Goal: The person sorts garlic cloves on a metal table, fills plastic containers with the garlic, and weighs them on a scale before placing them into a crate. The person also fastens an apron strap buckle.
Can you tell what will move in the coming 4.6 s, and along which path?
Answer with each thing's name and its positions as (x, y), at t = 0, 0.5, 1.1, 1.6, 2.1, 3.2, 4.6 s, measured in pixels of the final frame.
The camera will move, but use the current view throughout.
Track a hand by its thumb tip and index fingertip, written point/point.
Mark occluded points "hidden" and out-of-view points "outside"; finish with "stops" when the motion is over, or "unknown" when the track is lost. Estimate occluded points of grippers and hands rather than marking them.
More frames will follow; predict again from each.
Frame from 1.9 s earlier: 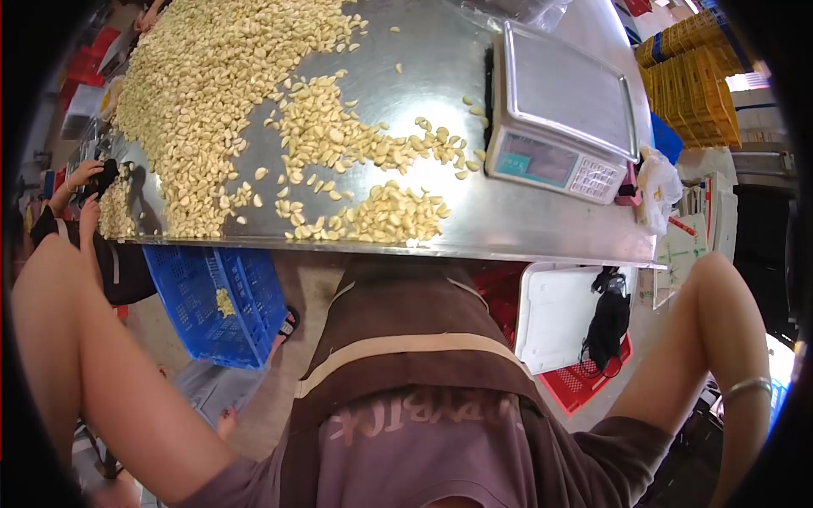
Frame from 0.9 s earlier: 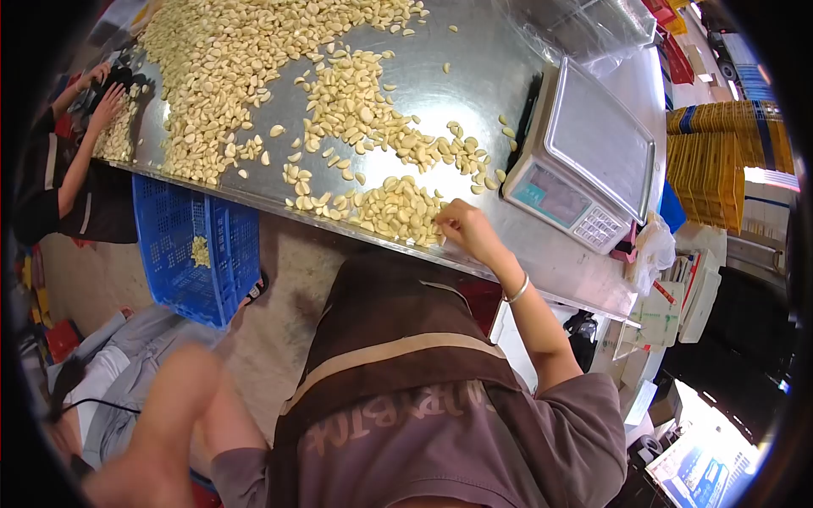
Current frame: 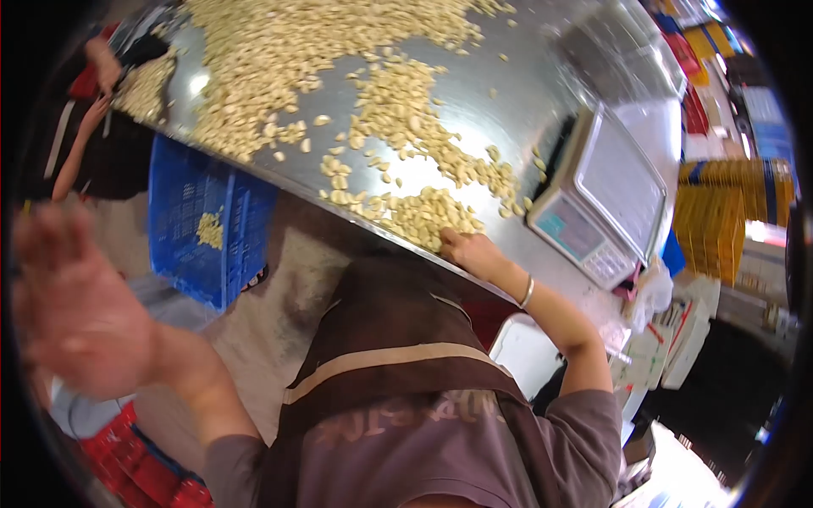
bunch of peeled garlic cloves: (426, 216) (426, 216) (426, 216) (426, 216) (426, 216) (426, 216) (426, 183)
right hand: (448, 256)/(445, 252) (362, 229)/(355, 219) unknown

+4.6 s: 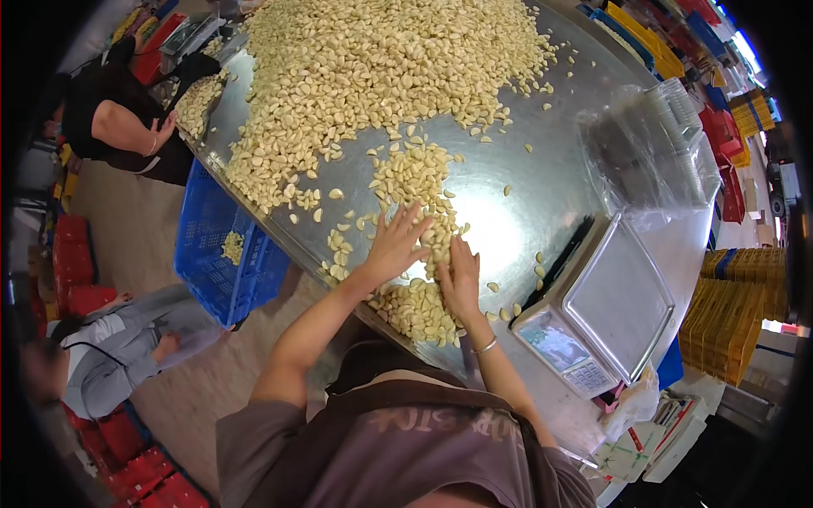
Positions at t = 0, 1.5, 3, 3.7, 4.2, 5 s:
bunch of peeled garlic cloves: (422, 273) (406, 260) (400, 240) (407, 238) (417, 229) (427, 234)
left hand: (429, 249)/(427, 216) (371, 227)/(372, 223) (351, 274)/(353, 263) (269, 242)/(265, 219) (395, 292)/(381, 229) (395, 239)/(401, 221)
right hand: (439, 264)/(450, 242) (423, 282)/(436, 246) (434, 275)/(442, 248) (400, 328)/(383, 316) (448, 271)/(451, 257) (642, 197)/(658, 182)

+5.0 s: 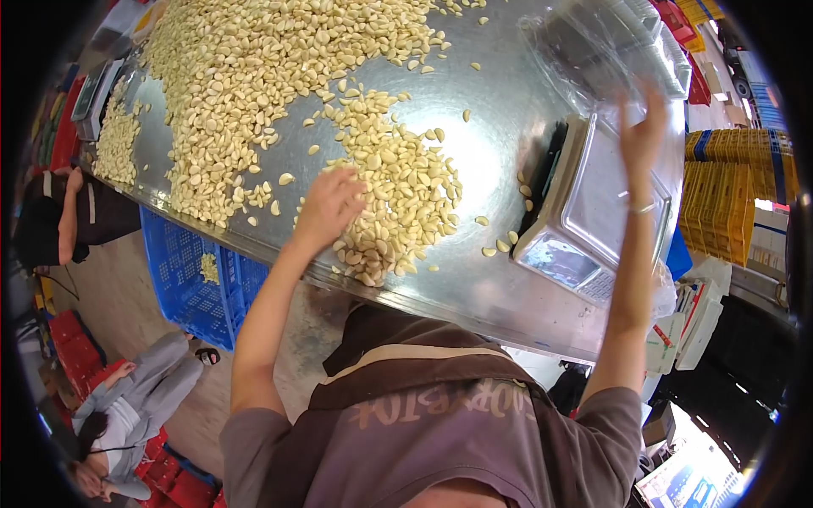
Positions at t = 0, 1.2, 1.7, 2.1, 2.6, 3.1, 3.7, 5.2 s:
clear plastic clamshell container: hidden (624, 12) (554, 2) (479, 92) (468, 99) stops
bunch of peeled garlic cloves: (394, 188) (396, 192) (398, 192) (398, 194) (389, 194) (408, 188) (447, 81) (439, 75)
left hand: (361, 205)/(362, 183) (422, 149)/(421, 129) (397, 104)/(398, 98) (391, 135)/(393, 133) (354, 158)/(365, 151) (380, 156)/(401, 151) (427, 60)/(435, 67) (379, 102)/(383, 101)
right hand: (621, 93)/(636, 76) (658, 41)/(666, 47) (548, 30)/(558, 30) (482, 129)/(485, 128) (426, 179)/(426, 165) (426, 163)/(417, 155) (494, 74)/(482, 69) (457, 124)/(446, 120)

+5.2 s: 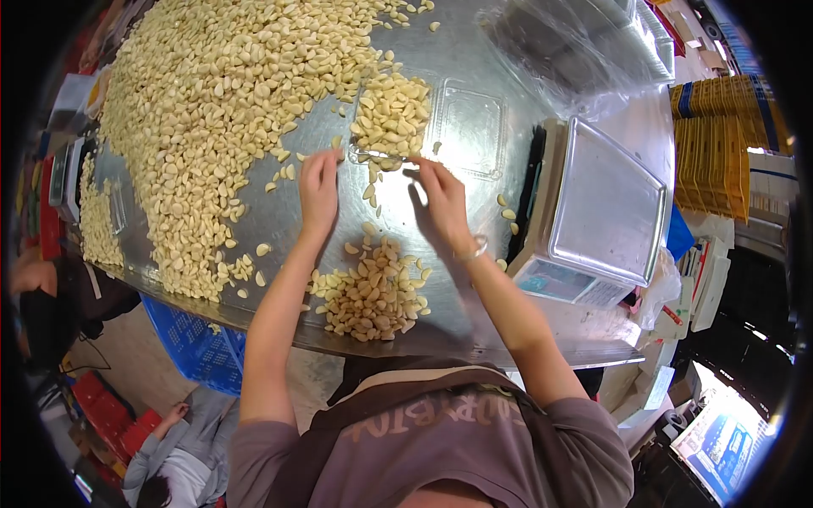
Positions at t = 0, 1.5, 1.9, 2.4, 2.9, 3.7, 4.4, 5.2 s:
clear plastic clamshell container: (427, 122) (415, 118) (407, 147) (584, 195) (606, 207) (592, 193) (600, 197) (600, 209)
bunch of peeled garlic cloves: (391, 114) (394, 118) (396, 148) (591, 209) (609, 217) (597, 205) (604, 211) (607, 214)
left hand: (333, 158)/(338, 154) (365, 123)/(355, 99) (368, 172)/(335, 129) (588, 264)/(564, 216) (595, 210)/(591, 195) (167, 341)/(150, 342) (621, 138)/(609, 114) (572, 205)/(573, 179)
right hand: (420, 169)/(409, 164) (451, 157)/(445, 162) (479, 165)/(476, 169) (646, 212)/(644, 214) (650, 253)/(647, 244) (610, 267)/(616, 259) (648, 256)/(649, 243) (637, 271)/(625, 266)

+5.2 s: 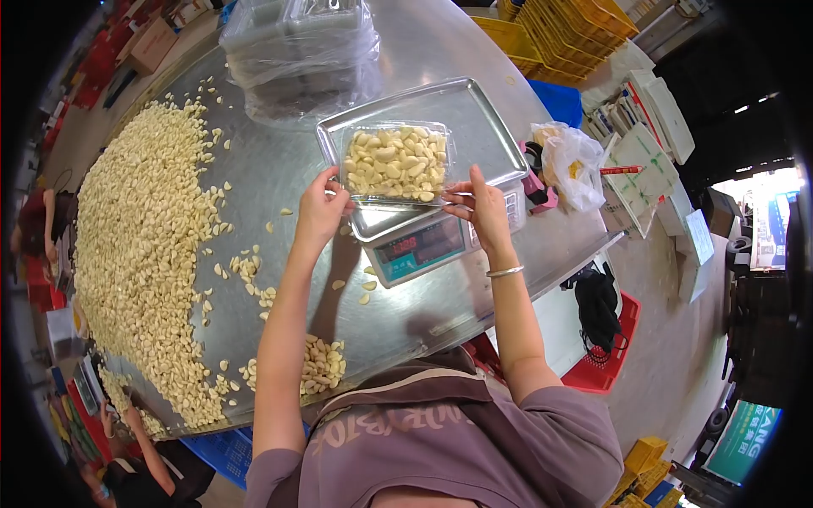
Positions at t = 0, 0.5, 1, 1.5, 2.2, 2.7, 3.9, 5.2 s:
clear plastic clamshell container: (396, 163) (395, 165) (391, 159) (413, 166) (381, 256) (430, 308) (540, 269) (516, 374)
bunch of peeled garlic cloves: (396, 163) (395, 165) (391, 158) (413, 166) (381, 256) (430, 308) (540, 269) (515, 372)
yellow rubber band: hidden hidden hidden (576, 167) (555, 183) (477, 306) (539, 268) hidden
left hand: (343, 191)/(339, 170) (345, 192)/(341, 172) (360, 156)/(335, 151) (366, 157)/(372, 148) (409, 239)/(472, 237) (451, 280)/(481, 285) (480, 310)/(475, 272) (467, 342)/(489, 326)
right hand: (461, 178)/(451, 184) (442, 200)/(451, 186) (570, 168)/(573, 165) (579, 155)/(580, 156) (557, 173)/(555, 165) (496, 274)/(492, 265) (570, 265)/(564, 250) (546, 368)/(528, 353)

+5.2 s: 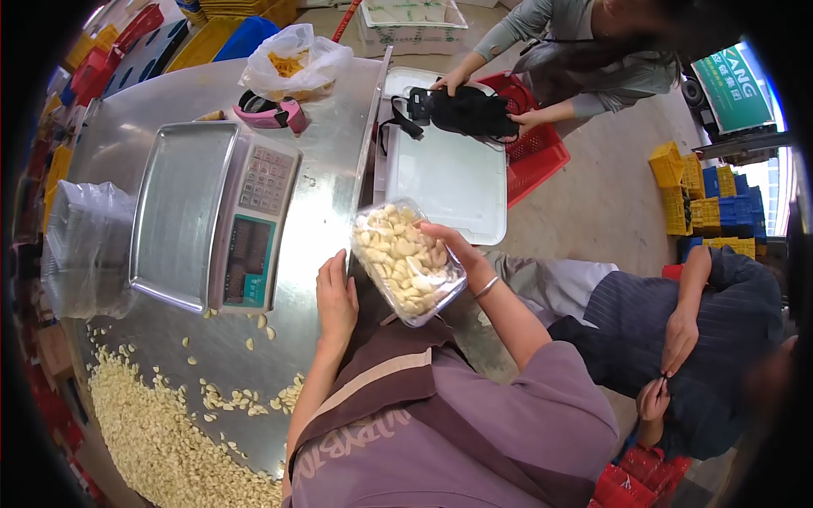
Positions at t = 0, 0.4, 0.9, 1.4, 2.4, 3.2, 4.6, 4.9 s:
clear plastic clamshell container: (406, 260) (419, 303) (472, 282) (483, 281) (449, 196) hidden hidden hidden
clear plastic clamshell container: hidden hidden hidden hidden hidden hidden (147, 238) (168, 235)
bunch of peeled garlic cloves: (404, 260) (419, 303) (472, 282) (483, 281) (449, 196) hidden hidden hidden
white plastic crate lid: (445, 163) (445, 163) (443, 156) (445, 159) (522, 131) hidden hidden hidden
left hand: (349, 281)/(342, 252) (347, 280)/(342, 253) (397, 223)/(374, 217) (388, 211)/(387, 213) (349, 224)/(345, 209) (272, 439)/(261, 445) (211, 457)/(204, 461) (228, 422)/(216, 421)
right hand: (423, 226)/(399, 231) (427, 271)/(405, 278) (484, 258)/(461, 264) (493, 262)/(471, 269) (454, 188)/(454, 184) (80, 190)/(68, 191) (168, 207)/(182, 199) (217, 233)/(218, 220)

